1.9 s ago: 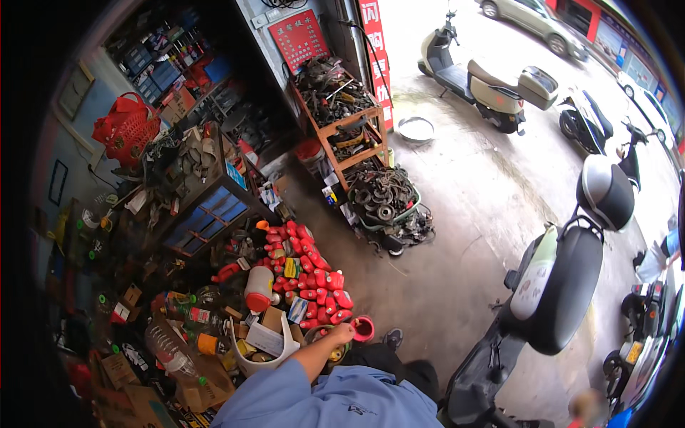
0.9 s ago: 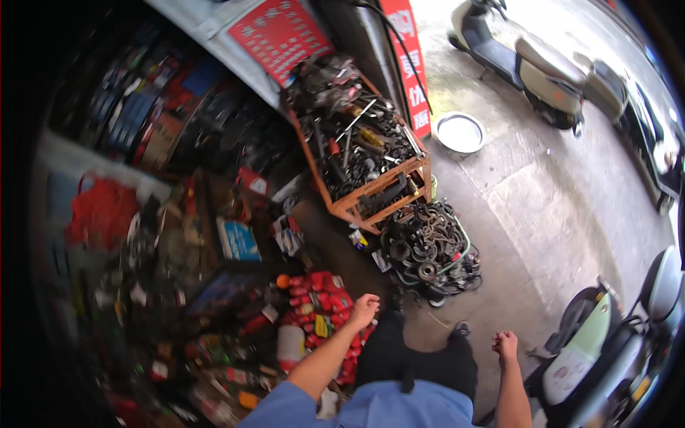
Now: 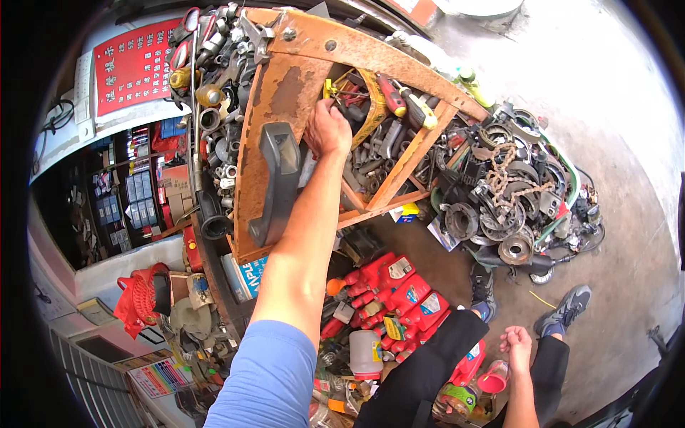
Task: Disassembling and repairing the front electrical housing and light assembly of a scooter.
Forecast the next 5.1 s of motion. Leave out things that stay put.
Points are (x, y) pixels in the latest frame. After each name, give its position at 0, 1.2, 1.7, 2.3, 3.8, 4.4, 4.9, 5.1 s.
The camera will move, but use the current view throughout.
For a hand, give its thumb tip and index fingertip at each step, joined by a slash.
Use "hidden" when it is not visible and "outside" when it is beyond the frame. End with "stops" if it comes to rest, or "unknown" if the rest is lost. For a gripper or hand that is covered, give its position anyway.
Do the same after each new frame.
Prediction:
left hand: (335, 111)/(330, 105) (340, 111)/(321, 105) (364, 113)/(350, 114) (374, 319)/(372, 309) (227, 209)/(218, 195) (345, 391)/(348, 386) (362, 407)/(366, 404) (369, 408)/(373, 405)

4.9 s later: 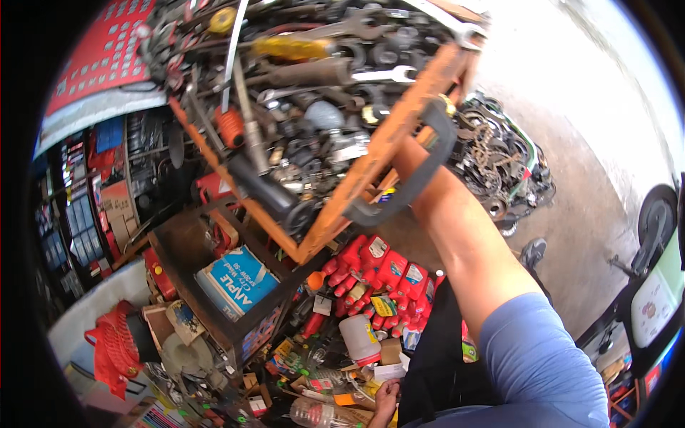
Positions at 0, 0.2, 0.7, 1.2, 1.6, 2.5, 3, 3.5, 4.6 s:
yellowish tray of hand tools: hidden hidden hidden (520, 267) (558, 318) (576, 336) (561, 324) (516, 240) hidden
red-handled cutting pliers: hidden hidden hidden (528, 261) (560, 304) (593, 334) (571, 312) (507, 231) hidden
left hand: (398, 384)/(399, 380) (402, 383)/(403, 379) (400, 371)/(401, 367) (420, 345)/(422, 337) (521, 362)/(528, 348) (568, 402)/(583, 386) (537, 374)/(553, 359) (422, 370)/(423, 362) (385, 365)/(387, 361)
right hand: (360, 112)/(361, 120) (360, 113)/(359, 121) (399, 158)/(396, 160) (533, 310)/(526, 295) (557, 350)/(556, 330) (573, 373)/(571, 358) (564, 361)/(561, 347) (522, 278)/(514, 268) (440, 208)/(437, 201)

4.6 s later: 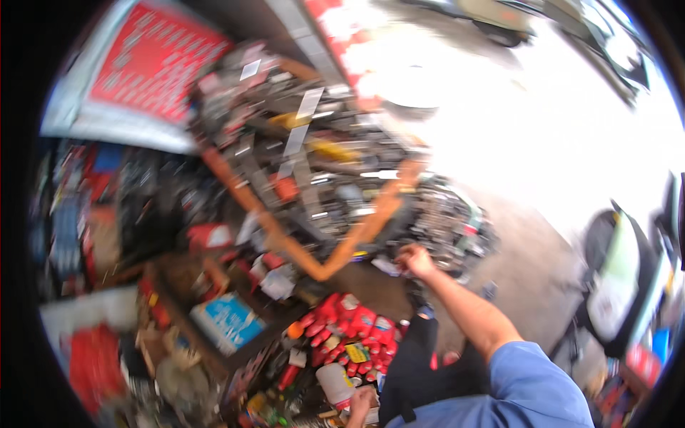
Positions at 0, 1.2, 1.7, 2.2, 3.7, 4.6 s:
left hand: (368, 392)/(369, 389) (578, 307)/(575, 302) (592, 338)/(589, 335) outside outside (554, 427)/(554, 422)
right hand: (405, 256)/(402, 252) (480, 396)/(480, 393) (471, 394)/(473, 390) (452, 410)/(452, 408) (468, 423)/(466, 422) outside

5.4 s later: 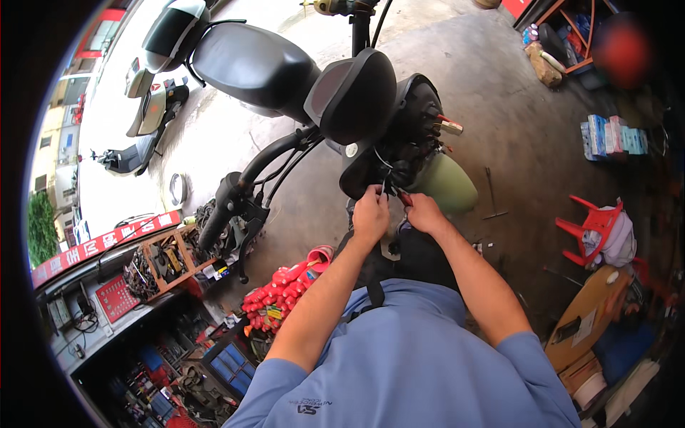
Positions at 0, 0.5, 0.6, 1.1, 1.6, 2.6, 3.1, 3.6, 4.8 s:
red-handled cutting pliers: (402, 196) (404, 197) (408, 214) (393, 201) (389, 198) (406, 193) (362, 144) (361, 144) (438, 223)
white zip tie tail: (384, 188) (385, 219) (383, 218) (379, 220) (379, 219) (396, 203) (393, 188) (395, 190) (437, 241)
left hand: (384, 197)/(379, 187) (382, 191)/(385, 190) (383, 191)/(384, 190) (383, 192)/(383, 192) (384, 193)/(383, 190) (370, 170)/(381, 173) (371, 156)/(377, 164) (370, 156)/(376, 164) (426, 226)/(425, 227)
right hand: (410, 209)/(408, 205) (401, 205)/(403, 205) (404, 207)/(403, 207) (396, 211)/(396, 209) (393, 207)/(394, 203) (411, 202)/(411, 206) (383, 151)/(375, 151) (374, 151)/(370, 150) (444, 227)/(443, 224)

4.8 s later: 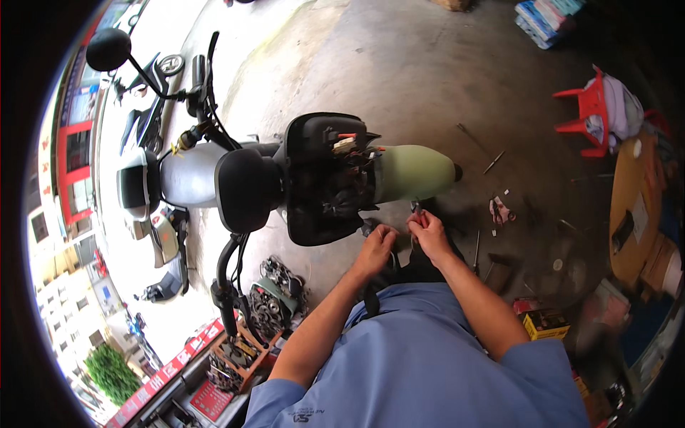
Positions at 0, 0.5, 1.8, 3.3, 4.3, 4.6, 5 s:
white scooter front panel with headlight: hidden (461, 348) (461, 348) (417, 347) (557, 290) (564, 249) (491, 218)
red-handled cutting pliers: (417, 216) (443, 260) hidden (471, 268) stops
white zip tie tail: (412, 240) (446, 251) (484, 291) hidden hidden hidden hidden
left hand: (393, 232)/(395, 233) (401, 243)/(403, 230) (376, 245)/(375, 245) (461, 201)/(454, 197) (535, 219)/(526, 207) (508, 223)/(506, 213) (440, 284)/(431, 241)
right hand: (409, 225)/(407, 222) (439, 268)/(439, 267) (479, 298)/(476, 300) (419, 367)/(416, 366) (578, 347)/(576, 337) (610, 276)/(607, 262) (560, 199)/(540, 189)

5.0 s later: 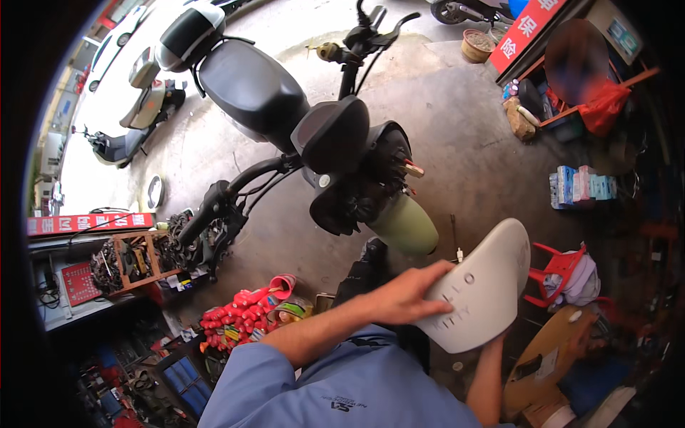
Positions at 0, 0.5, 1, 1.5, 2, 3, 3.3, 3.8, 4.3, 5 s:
white scooter front panel with headlight: (479, 289) (455, 271) (460, 247) (442, 228) (411, 232) (438, 206) (445, 201) (443, 224) (440, 241) (437, 241)
left hand: (451, 309)/(460, 278) (460, 305)/(468, 271) (496, 272)/(492, 244) (480, 268)/(482, 242) (488, 254)/(486, 242) (486, 232)/(482, 220) (483, 225)/(477, 228) (441, 248)/(438, 254) (408, 236)/(409, 234) (411, 199)/(402, 191)
right hand: (513, 308)/(501, 295) (490, 273)/(472, 268) (468, 238)/(454, 243) (485, 153)/(479, 158) (423, 218)/(431, 213) (414, 207)/(417, 213) (416, 204)/(417, 209) (413, 213)/(413, 217) (415, 208)/(418, 211) (418, 196)/(417, 194)

